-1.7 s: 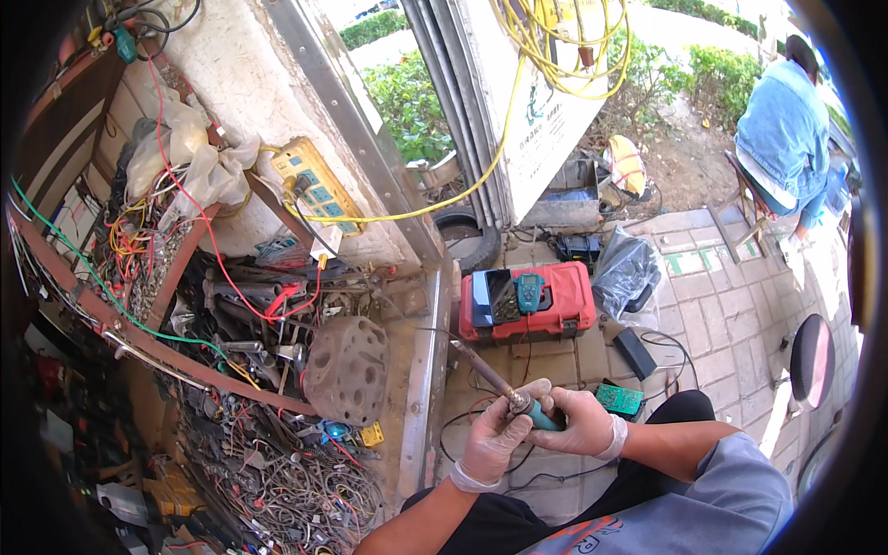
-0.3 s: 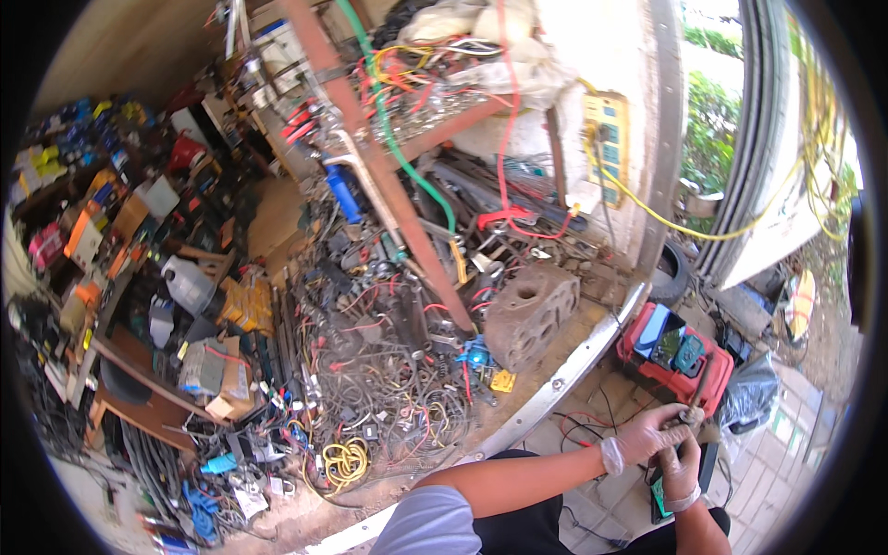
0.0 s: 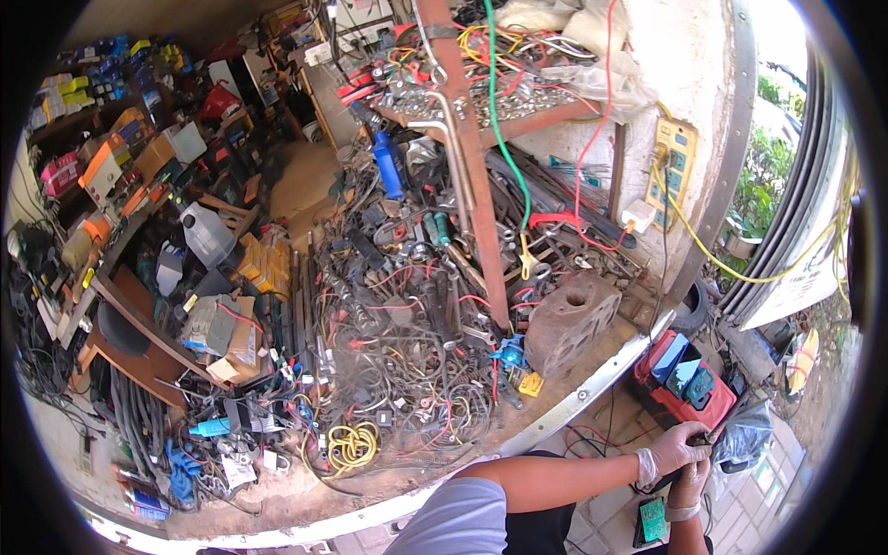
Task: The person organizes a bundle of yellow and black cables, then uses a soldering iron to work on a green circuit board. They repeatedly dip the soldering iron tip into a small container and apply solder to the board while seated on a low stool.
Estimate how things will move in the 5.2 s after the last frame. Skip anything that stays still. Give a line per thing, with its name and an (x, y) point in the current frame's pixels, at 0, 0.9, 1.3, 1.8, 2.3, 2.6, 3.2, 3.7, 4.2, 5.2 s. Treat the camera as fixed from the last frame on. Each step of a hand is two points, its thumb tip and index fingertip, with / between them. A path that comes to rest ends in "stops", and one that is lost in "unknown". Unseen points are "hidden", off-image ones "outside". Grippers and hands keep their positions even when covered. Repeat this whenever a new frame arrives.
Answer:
teal soldering iron: (708, 436) (701, 436) (705, 426) (713, 409) (726, 413) (711, 442) (710, 451) (726, 473) (714, 372) (630, 335)
left hand: (707, 452)/(712, 437) (698, 449)/(702, 438) (710, 435)/(709, 422) (713, 425)/(712, 401) (682, 400)/(682, 366) (604, 359)/(609, 334) (587, 331)/(568, 293) (591, 330)/(577, 299) (571, 335)/(577, 320) (463, 228)/(447, 225)
right hand: (692, 457)/(689, 441) (682, 457)/(677, 453) (697, 447)/(695, 431) (708, 430)/(703, 417) (709, 421)/(711, 415) (694, 457)/(699, 447) (695, 466)/(697, 464) (710, 483)/(715, 477) (692, 380)/(691, 370) (608, 346)/(608, 341)

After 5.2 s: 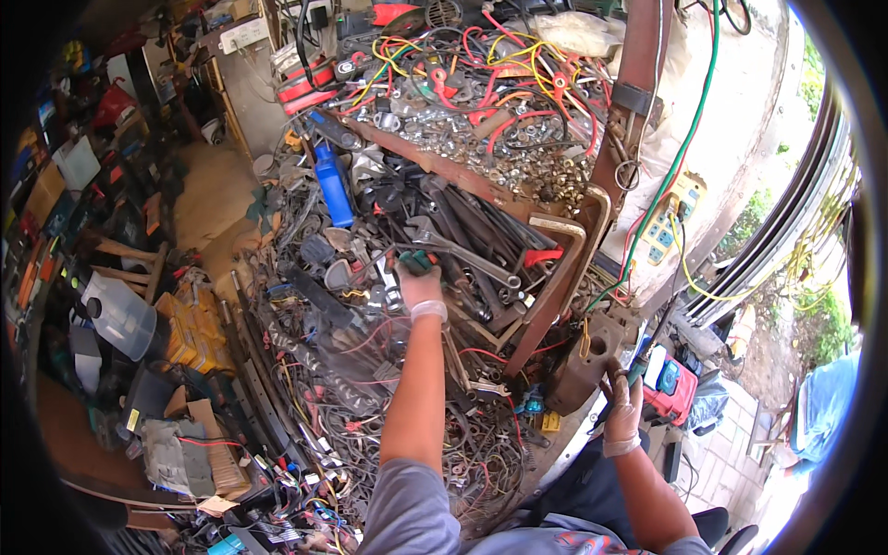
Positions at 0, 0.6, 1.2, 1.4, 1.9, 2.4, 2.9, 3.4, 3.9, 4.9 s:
teal soldering iron: (638, 366) (640, 368) (636, 371) (632, 373) (619, 373) (645, 387) (670, 402) (692, 414) (709, 426) (751, 400)
left hand: (434, 261)/(410, 256) (469, 226)/(436, 223) (366, 283)/(351, 273) (370, 271)/(361, 266) (393, 223)/(389, 216) (674, 333)/(667, 320) (751, 403)/(748, 394) (671, 316)/(668, 307) (445, 266)/(412, 259) unknown
right hand: (622, 380)/(618, 373) (626, 380)/(622, 375) (621, 382)/(617, 377) (613, 385)/(613, 378) (601, 387)/(601, 380) (606, 370)/(603, 361) (662, 386)/(652, 377) (688, 414)/(685, 403) (696, 431)/(689, 425) (744, 399)/(738, 392)

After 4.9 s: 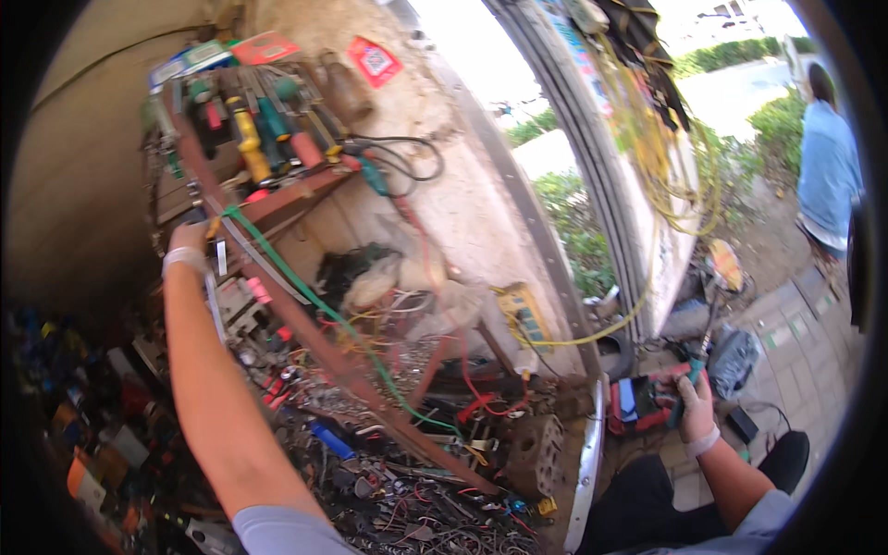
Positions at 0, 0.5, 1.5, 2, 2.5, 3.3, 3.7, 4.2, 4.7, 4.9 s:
teal soldering iron: (697, 365) (741, 364) (775, 345) (792, 351) (768, 361) (763, 360) (761, 364) (752, 369) (723, 389) (703, 413)
small round flux tin: hidden hidden (570, 488) (565, 454) (573, 448) stops
white spool of solder wire: hidden hidden hidden hidden hidden hidden hidden (151, 309) (579, 465) (581, 469)
left hand: (207, 227)/(199, 225) (220, 237)/(218, 233) (579, 494)/(553, 469) (576, 463)/(551, 461) (393, 495)/(437, 484) (213, 215)/(215, 201) (193, 205)/(191, 208) (132, 309)/(131, 301) (552, 472)/(554, 462) (568, 478)/(567, 467)
right hand: (684, 375)/(677, 374) (728, 382)/(722, 380) (762, 359)/(758, 355) (776, 368)/(772, 365) (758, 374)/(754, 370) (754, 375)/(752, 375) (754, 376)/(752, 373) (745, 382)/(743, 378) (722, 400)/(719, 399) (711, 419)/(705, 417)

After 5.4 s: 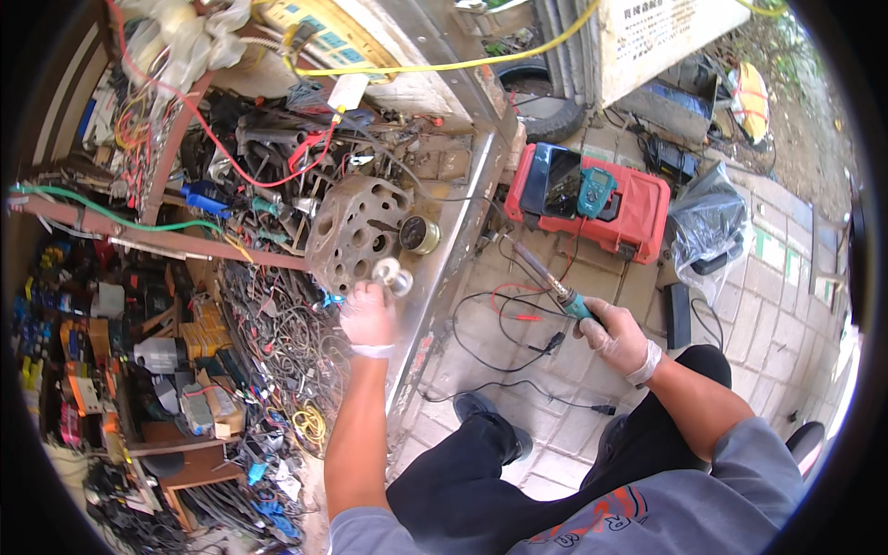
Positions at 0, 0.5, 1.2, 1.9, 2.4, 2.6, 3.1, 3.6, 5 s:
teal soldering iron: (570, 301) (463, 299) (435, 247) (444, 244) (451, 236) (452, 238) (452, 233) (457, 217) (637, 309)
left hand: (384, 289)/(379, 288) (431, 308)/(411, 291) (536, 391)/(540, 369) (523, 393)/(527, 371) (532, 394)/(535, 371) stops
right hand: (583, 326)/(575, 305) (514, 338)/(474, 318) (454, 260)/(435, 245) (453, 250)/(445, 239) (464, 245)/(455, 233) (466, 247)/(456, 235) (465, 239)/(457, 227) (461, 207)/(465, 205) (647, 349)/(643, 300)

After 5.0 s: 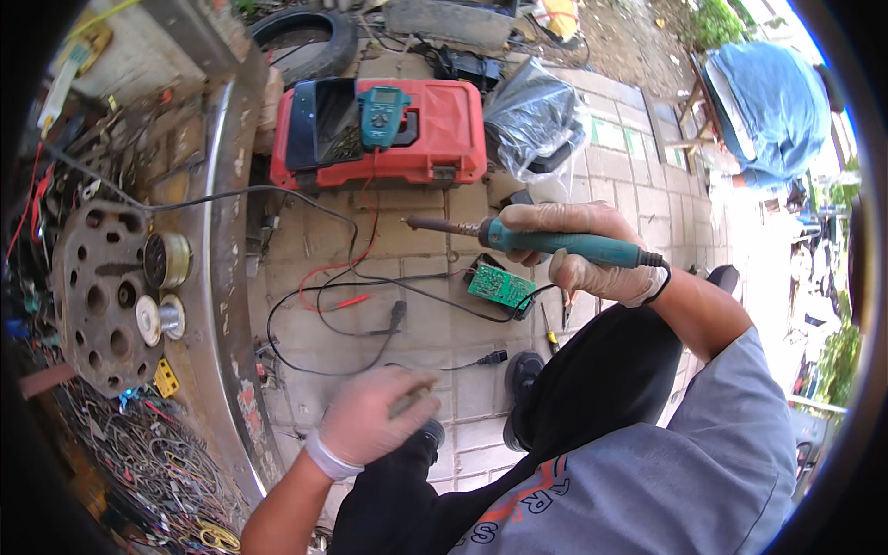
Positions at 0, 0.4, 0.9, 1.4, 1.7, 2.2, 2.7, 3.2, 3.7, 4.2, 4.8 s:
teal soldering iron: (511, 236) (597, 240) (544, 284) (496, 277) (516, 282) (534, 290) (513, 298) (510, 299) (509, 302) stops
green circuit board: (501, 287) (501, 287) (501, 287) (478, 297) (480, 286) (469, 293) stops
left hand: (429, 400)/(427, 376) (487, 348)/(474, 340) (459, 278)/(456, 265) (448, 292)/(443, 290) (432, 292)/(427, 290) (433, 293)/(431, 291) (425, 289)/(424, 275) stops
right hand: (560, 286)/(510, 220) (616, 275)/(596, 242) (531, 327)/(542, 287) (488, 317)/(491, 287) (516, 329)/(519, 294) (569, 300)/(532, 274) (523, 301)/(511, 290) (520, 301)/(508, 291) (518, 306)/(507, 293) (513, 315)/(505, 302) (512, 316)/(505, 301)

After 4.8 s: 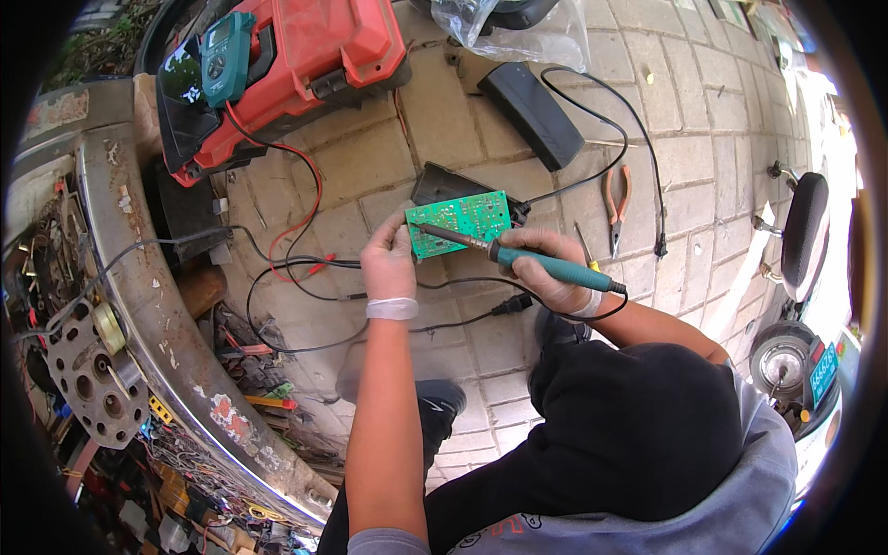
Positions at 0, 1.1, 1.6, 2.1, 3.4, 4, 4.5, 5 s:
teal soldering iron: (505, 254) (503, 258) (506, 251) (511, 236) (350, 345) (89, 391) (96, 367) (96, 375)
green circuit board: (459, 223) (459, 223) (460, 223) (459, 222) (454, 206) (502, 189) (511, 199) (504, 196)
left hand: (404, 227)/(406, 213) (403, 222)/(405, 209) (404, 225)/(407, 210) (406, 223)/(410, 209) (434, 197)/(438, 185) (453, 172)/(457, 167) (456, 171)/(470, 169) (452, 173)/(465, 170)
right hand: (516, 265)/(503, 242) (513, 268)/(500, 241) (518, 262)/(505, 238) (525, 241)/(509, 224) (416, 365)/(339, 359) (100, 399)/(77, 381) (97, 378)/(88, 353) (101, 384)/(89, 362)

